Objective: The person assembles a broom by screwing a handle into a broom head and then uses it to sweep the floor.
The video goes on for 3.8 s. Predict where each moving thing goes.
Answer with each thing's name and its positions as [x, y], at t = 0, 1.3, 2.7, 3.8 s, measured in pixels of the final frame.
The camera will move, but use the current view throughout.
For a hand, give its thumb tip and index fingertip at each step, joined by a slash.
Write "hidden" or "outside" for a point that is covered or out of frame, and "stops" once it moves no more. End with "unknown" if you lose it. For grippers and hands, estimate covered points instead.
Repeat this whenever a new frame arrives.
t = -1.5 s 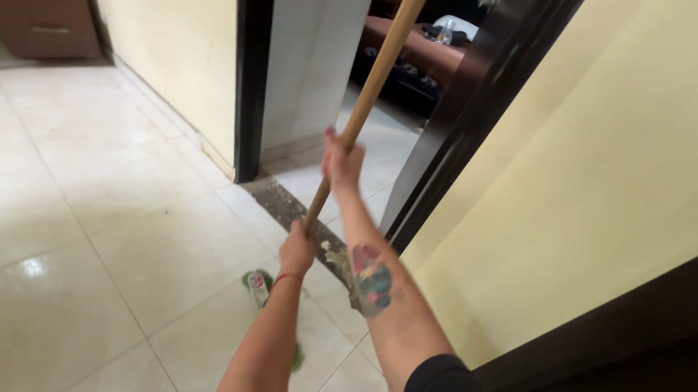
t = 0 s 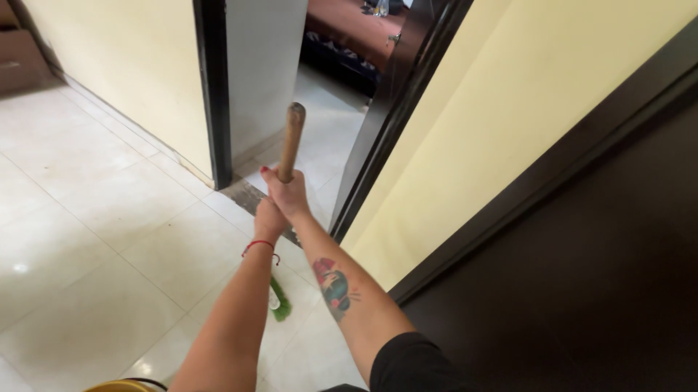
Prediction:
broom with wooden handle and green bristles: [284, 180] [438, 201] [460, 274] [460, 274]
left hand: [291, 203]/[283, 203] [389, 215]/[389, 197] [375, 219]/[371, 195] outside
right hand: [262, 172]/[269, 188] [422, 145]/[415, 166] [399, 191]/[420, 195] outside/[112, 382]

